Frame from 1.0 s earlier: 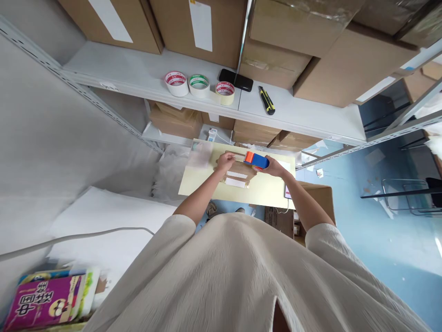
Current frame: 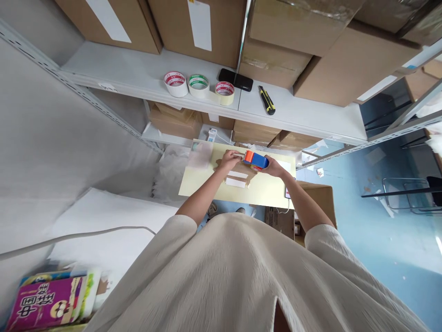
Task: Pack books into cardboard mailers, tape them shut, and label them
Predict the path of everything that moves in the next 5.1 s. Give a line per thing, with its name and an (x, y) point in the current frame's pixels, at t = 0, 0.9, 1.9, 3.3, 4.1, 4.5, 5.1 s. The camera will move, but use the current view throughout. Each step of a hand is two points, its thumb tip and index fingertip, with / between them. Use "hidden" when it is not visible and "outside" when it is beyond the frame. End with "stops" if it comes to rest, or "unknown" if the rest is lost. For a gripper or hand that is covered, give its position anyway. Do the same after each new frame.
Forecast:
blue and orange tape dispenser: (256, 160) (254, 158) (249, 158) (246, 160) (261, 162) (286, 172) (268, 170)
left hand: (243, 158)/(239, 154) (235, 154)/(227, 148) (217, 157)/(208, 152) (221, 162)/(223, 156) (237, 168)/(235, 153) stops
right hand: (254, 171)/(261, 162) (255, 171)/(261, 161) (258, 168)/(259, 158) (257, 169)/(258, 162) (267, 175)/(269, 167) (293, 183)/(292, 175) (266, 180)/(265, 171)

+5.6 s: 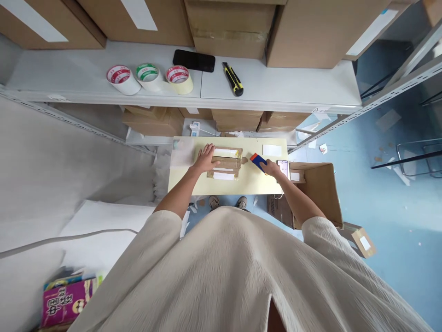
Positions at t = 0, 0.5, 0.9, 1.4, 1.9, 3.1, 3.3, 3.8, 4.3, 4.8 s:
left hand: (221, 162)/(216, 146) (223, 165)/(212, 145) (217, 157)/(210, 141) (214, 168)/(210, 157) unknown
right hand: (257, 165)/(263, 165) (257, 164)/(259, 161) (236, 150)/(244, 142) (238, 166)/(245, 161) (240, 158)/(249, 148) (223, 156)/(225, 152) (225, 155)/(228, 153) (234, 167)/(239, 153) (231, 174)/(234, 148) (232, 173)/(235, 147)

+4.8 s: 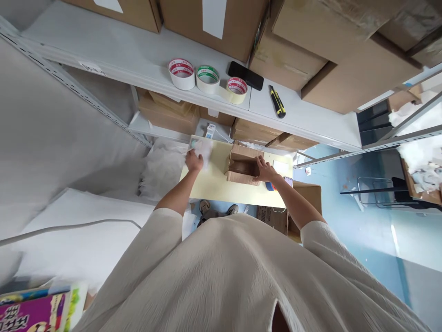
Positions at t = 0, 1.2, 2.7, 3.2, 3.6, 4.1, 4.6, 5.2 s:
book in white wrapping: (201, 151) hidden (244, 166) (244, 166) hidden hidden hidden hidden
right hand: (249, 182)/(253, 158) (250, 181)/(253, 156) (262, 165)/(270, 156) (259, 162)/(255, 163) (260, 160)/(264, 151) (259, 165)/(258, 159) (267, 176)/(266, 173) (274, 181)/(273, 181)

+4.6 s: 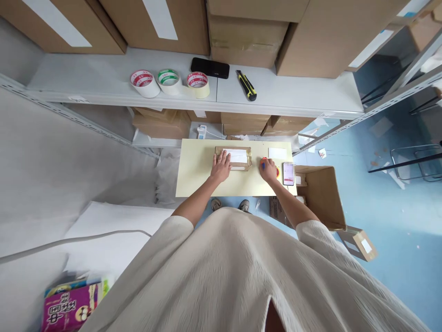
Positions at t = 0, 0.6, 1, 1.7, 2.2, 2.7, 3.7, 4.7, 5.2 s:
blue and orange tape dispenser: (269, 169) (268, 167) (257, 145) (247, 152) (242, 151) (239, 151) (236, 151) (236, 152) (278, 152)
left hand: (230, 166)/(230, 154) (230, 166)/(230, 155) (229, 164)/(232, 155) (229, 149)/(229, 146) (227, 151)/(221, 144) (211, 154)/(203, 148) (217, 159)/(214, 153) (224, 164)/(221, 149) (222, 164)/(219, 149)
right hand: (260, 165)/(260, 162) (270, 169)/(270, 170) (254, 156)/(264, 149) (251, 161)/(253, 152) (245, 161)/(249, 152) (248, 159)/(247, 151) (245, 158)/(244, 150) (245, 159)/(243, 151) (279, 161)/(285, 154)

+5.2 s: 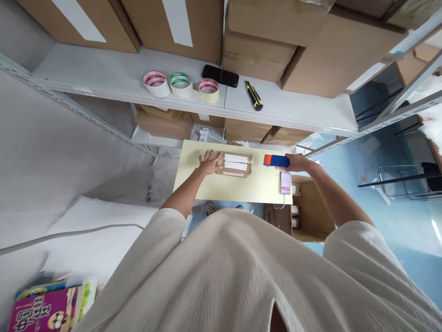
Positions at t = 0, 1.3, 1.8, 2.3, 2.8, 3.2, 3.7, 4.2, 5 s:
small cardboard mailer box: (234, 164) (231, 165) (232, 164) (234, 164) (235, 163) (231, 167) (228, 165) (227, 158) (225, 156)
blue and orange tape dispenser: (277, 160) (258, 171) (266, 167) (269, 172) (269, 172) (269, 172) (269, 172) (266, 171) (263, 167)
left hand: (222, 168)/(220, 153) (221, 167)/(222, 155) (224, 169)/(225, 155) (222, 169)/(226, 157) (221, 171)/(223, 159) (216, 164)/(217, 152) (228, 178)/(232, 167) (231, 171)/(234, 158) (240, 160)/(242, 157)
right hand: (278, 169)/(284, 163) (249, 174)/(252, 166) (268, 173)/(268, 170) (252, 172)/(253, 161) (246, 172)/(250, 160) (240, 166)/(250, 155) (253, 176)/(256, 171) (262, 171)/(263, 172) (262, 175)/(265, 172)

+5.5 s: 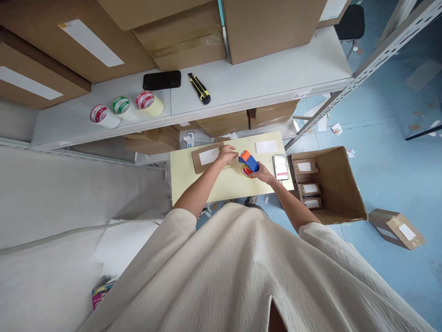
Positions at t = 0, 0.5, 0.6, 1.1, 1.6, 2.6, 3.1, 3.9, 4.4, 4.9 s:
blue and orange tape dispenser: (249, 163) (248, 167) (249, 171) (240, 175) (239, 176) (242, 172) (249, 183) (244, 168) (244, 170) (243, 172)
left hand: (240, 154)/(236, 150) (231, 152)/(233, 142) (229, 152)/(232, 143) (231, 157)/(231, 153) (231, 156)/(233, 151) (233, 162)/(232, 146) (218, 148)/(212, 140) (234, 153)/(228, 143) (230, 155)/(225, 141) (232, 154)/(225, 141)
right hand: (248, 175)/(253, 167) (247, 177)/(252, 173) (247, 180)/(251, 177) (238, 183)/(242, 182) (237, 183)/(240, 180) (243, 178)/(244, 178) (251, 189)/(252, 187) (245, 173)/(247, 173) unknown

